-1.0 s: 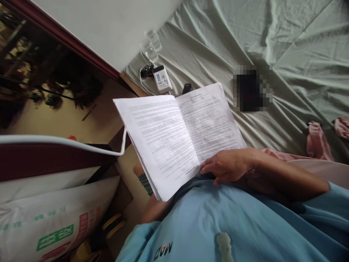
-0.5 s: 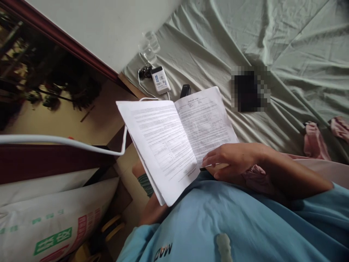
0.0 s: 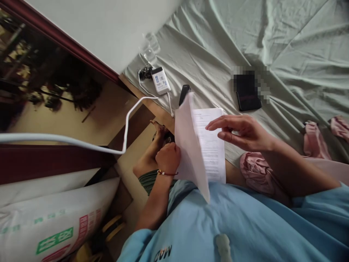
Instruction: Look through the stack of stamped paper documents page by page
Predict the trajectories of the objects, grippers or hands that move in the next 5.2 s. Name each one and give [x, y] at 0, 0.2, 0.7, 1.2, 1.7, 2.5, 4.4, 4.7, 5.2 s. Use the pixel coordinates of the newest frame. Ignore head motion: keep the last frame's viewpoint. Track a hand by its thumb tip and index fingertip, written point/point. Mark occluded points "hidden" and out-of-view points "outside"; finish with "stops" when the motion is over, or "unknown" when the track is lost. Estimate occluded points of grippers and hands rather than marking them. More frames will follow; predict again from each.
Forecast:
stack of white paper documents: [200, 146] [201, 147] [199, 145] [195, 140] [199, 131] [202, 134] [211, 136] stops
left hand: [175, 146]/[176, 150] [174, 146]/[177, 150] [174, 148]/[175, 151] [169, 152]/[168, 157] [166, 140]/[174, 139] [174, 130]/[176, 127] unknown
right hand: [218, 135]/[209, 132] [223, 121]/[216, 121] [220, 124]/[223, 122] [214, 121]/[212, 115] [218, 118]/[216, 124] [220, 113]/[214, 116] [222, 110]/[228, 119] stops

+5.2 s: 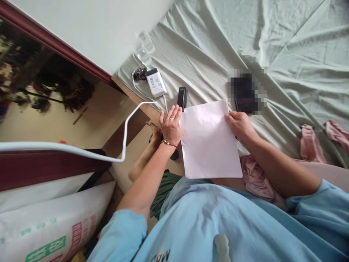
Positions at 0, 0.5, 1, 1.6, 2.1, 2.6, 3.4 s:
stack of white paper documents: [210, 140] [209, 147] [206, 139] [207, 137] [204, 133] stops
left hand: [176, 120]/[183, 109] [174, 122]/[169, 112] [174, 140]/[177, 147] [178, 136]/[179, 141] [175, 134]/[178, 139] [180, 133]/[179, 135] [180, 133]/[179, 135]
right hand: [221, 115]/[227, 123] [215, 121]/[222, 128] [221, 113]/[227, 121] [223, 111]/[228, 118] [221, 115]/[224, 120] [223, 116]/[225, 120] [224, 116]/[225, 117]

